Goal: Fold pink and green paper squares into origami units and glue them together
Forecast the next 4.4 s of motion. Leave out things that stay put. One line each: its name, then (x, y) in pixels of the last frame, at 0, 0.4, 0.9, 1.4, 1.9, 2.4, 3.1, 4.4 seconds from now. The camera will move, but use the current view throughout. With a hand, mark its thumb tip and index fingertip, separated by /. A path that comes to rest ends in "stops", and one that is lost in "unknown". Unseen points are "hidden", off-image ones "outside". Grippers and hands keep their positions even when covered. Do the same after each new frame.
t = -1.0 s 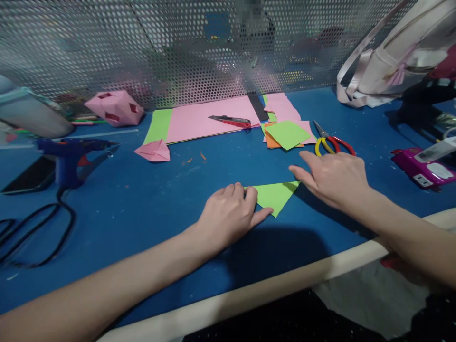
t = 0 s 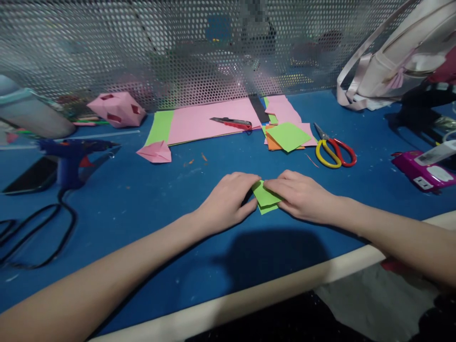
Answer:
green origami paper square: (266, 198) (268, 196) (260, 183) (260, 183) (257, 185) (244, 179) (247, 185) (242, 182)
left hand: (257, 199)/(263, 182) (252, 186)/(251, 172) (248, 178)/(241, 150) (247, 179)/(240, 148) (252, 182)/(256, 165) (241, 177)/(244, 161) (243, 183)/(246, 167) (238, 178)/(237, 163)
right hand: (278, 200)/(265, 188) (285, 188)/(279, 187) (279, 181)/(270, 177) (273, 177)/(270, 186) (271, 177)/(270, 187) (251, 167)/(247, 164) (255, 171)/(250, 171) (257, 173)/(261, 178)

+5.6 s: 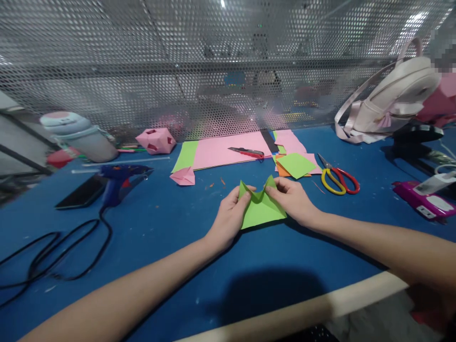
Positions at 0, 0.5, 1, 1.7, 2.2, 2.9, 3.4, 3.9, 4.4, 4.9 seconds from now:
green origami paper square: (261, 207) (250, 199) (253, 206) (255, 207) (249, 206) stops
left hand: (252, 192)/(256, 191) (243, 183)/(248, 183) (250, 191)/(252, 200) (252, 193)/(253, 201) (249, 191)/(251, 199) (249, 192)/(248, 197) (248, 192)/(250, 194) (244, 195)/(250, 194) (251, 194)/(250, 194) (251, 194)/(250, 194)
right hand: (267, 189)/(267, 192) (255, 181)/(255, 182) (253, 187)/(257, 191) (250, 186)/(253, 192) (249, 199)/(250, 194) (255, 192)/(251, 193) (257, 192)/(251, 194) (260, 192)/(250, 196) (259, 192)/(248, 196) (259, 195)/(245, 197)

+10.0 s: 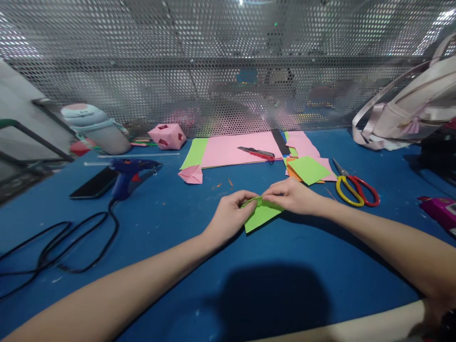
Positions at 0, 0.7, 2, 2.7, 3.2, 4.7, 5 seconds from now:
left hand: (259, 201)/(261, 201) (257, 202)/(249, 201) (263, 203)/(266, 202) (257, 199)/(259, 203) (255, 198)/(255, 204) (258, 203)/(256, 209) (258, 205)/(255, 211)
right hand: (265, 198)/(261, 204) (265, 196)/(258, 201) (268, 195)/(270, 202) (268, 195)/(269, 199) (272, 199)/(261, 200) (265, 201)/(269, 205) (268, 200)/(270, 203)

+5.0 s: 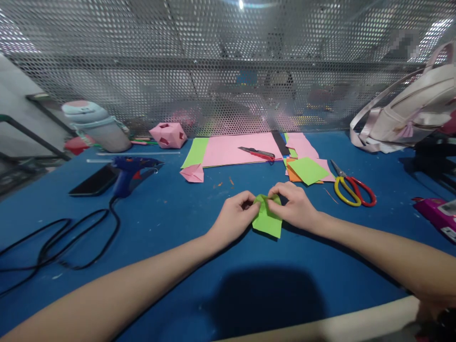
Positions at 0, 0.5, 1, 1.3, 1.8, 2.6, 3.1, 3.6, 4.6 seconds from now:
green origami paper square: (267, 217) (265, 209) (265, 212) (265, 211) (263, 207) (264, 213) stops
left hand: (259, 204)/(256, 209) (256, 201)/(254, 206) (257, 201)/(254, 207) (256, 201)/(253, 206) (255, 198)/(251, 205) (257, 199)/(258, 203) stops
right hand: (269, 199)/(271, 202) (271, 196)/(272, 199) (269, 201)/(265, 201) (269, 200)/(261, 193) (274, 190)/(277, 199) (273, 204)/(263, 204) (274, 205)/(259, 203) (266, 206)/(261, 198) (264, 202)/(262, 206)

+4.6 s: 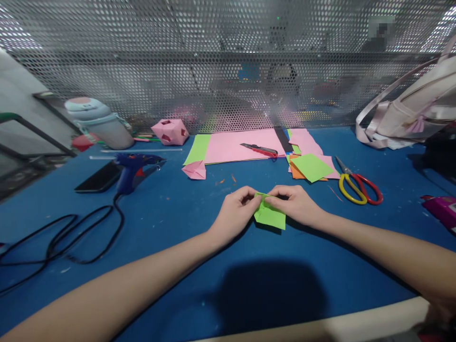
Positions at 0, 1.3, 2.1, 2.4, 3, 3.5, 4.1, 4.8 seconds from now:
green origami paper square: (269, 213) (269, 213) (270, 206) (270, 208) (270, 200) (268, 203) (263, 206) (263, 206)
right hand: (267, 199)/(265, 203) (267, 199)/(269, 211) (271, 193)/(268, 198) (271, 196)/(266, 201) (273, 195)/(268, 182) (273, 194)/(271, 187) (276, 200)/(270, 202) (274, 197)/(271, 200)

